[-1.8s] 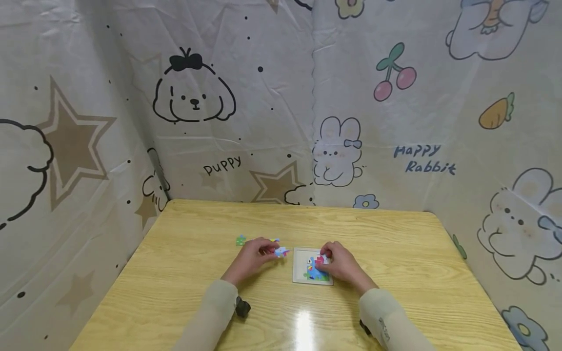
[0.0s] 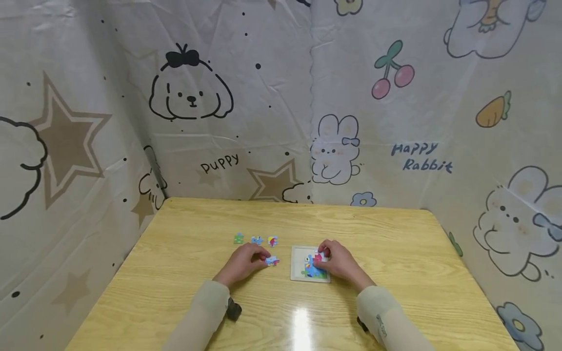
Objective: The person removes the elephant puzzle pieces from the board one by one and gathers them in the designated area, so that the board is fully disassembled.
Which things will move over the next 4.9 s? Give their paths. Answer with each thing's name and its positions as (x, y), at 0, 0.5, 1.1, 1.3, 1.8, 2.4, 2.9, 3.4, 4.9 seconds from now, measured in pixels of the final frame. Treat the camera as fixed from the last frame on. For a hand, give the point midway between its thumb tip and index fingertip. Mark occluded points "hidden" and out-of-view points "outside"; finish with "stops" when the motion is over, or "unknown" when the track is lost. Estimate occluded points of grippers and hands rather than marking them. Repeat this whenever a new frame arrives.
blue puzzle piece with elephant eye: (310, 260) (310, 260) (310, 260) (310, 260) (310, 260) (312, 260) (311, 260) (310, 259) (258, 255)
left hand: (269, 258) (268, 258) (287, 257) (299, 258) (308, 257) (309, 258) (310, 257) (307, 254) (258, 250)

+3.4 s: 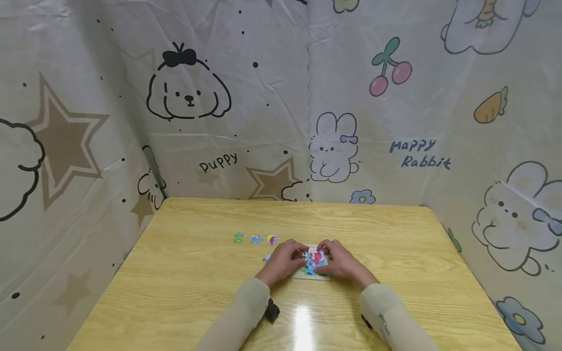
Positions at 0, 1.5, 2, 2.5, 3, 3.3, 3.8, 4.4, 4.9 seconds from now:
blue puzzle piece with elephant eye: (309, 257) (258, 254) (253, 256) stops
left hand: (307, 253) (258, 248) (253, 250) (254, 252) (253, 252) (255, 250) (290, 262) (306, 266) (308, 267)

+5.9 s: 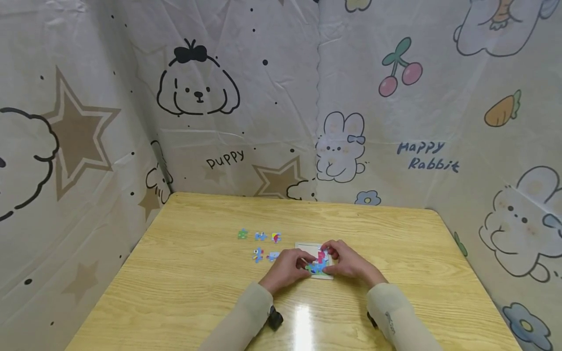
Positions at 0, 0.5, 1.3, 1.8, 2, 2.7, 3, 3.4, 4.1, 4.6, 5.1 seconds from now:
blue and green puzzle piece: (313, 268) (313, 266) (283, 256) (254, 250) (247, 250) (240, 251) stops
left hand: (312, 265) (310, 263) (282, 252) (253, 245) (246, 246) (239, 247) (239, 248) (239, 249) (238, 248) (245, 245) (277, 246)

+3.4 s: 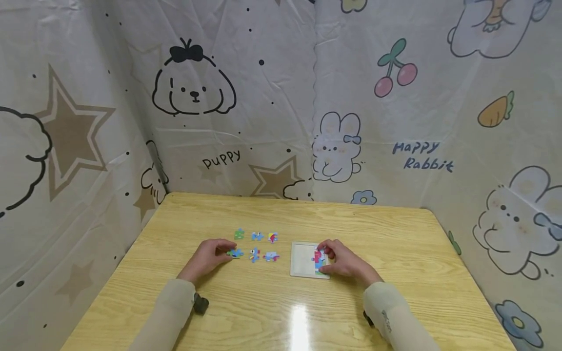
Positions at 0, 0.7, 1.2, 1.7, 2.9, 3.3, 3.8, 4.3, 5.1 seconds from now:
left hand: (235, 249) (235, 249) (242, 245) (274, 246) (316, 248) (317, 248) (317, 246) (317, 246) (308, 247)

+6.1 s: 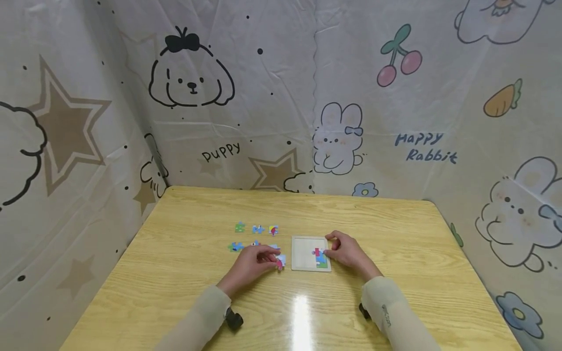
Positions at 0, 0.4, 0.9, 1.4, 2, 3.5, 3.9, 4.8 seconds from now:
pale blue and red corner puzzle piece: (280, 261) (274, 264) (272, 267) stops
pink and blue puzzle piece: (319, 253) (319, 253) (319, 253) (319, 253) (319, 253) (317, 252) (317, 251) (303, 258)
left hand: (279, 256) (273, 260) (271, 263) (271, 266) (275, 260) (316, 249) (316, 248) (302, 254)

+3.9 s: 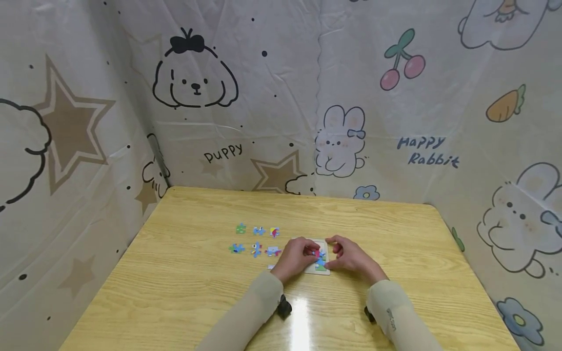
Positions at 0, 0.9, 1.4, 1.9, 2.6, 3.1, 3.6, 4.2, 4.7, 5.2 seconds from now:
pink and blue puzzle piece: (319, 253) (304, 260) (285, 259) (263, 261) (253, 266) stops
left hand: (317, 251) (304, 257) (284, 257) (262, 258) (254, 264) (253, 265) (253, 265) (253, 264) (276, 260) (312, 259)

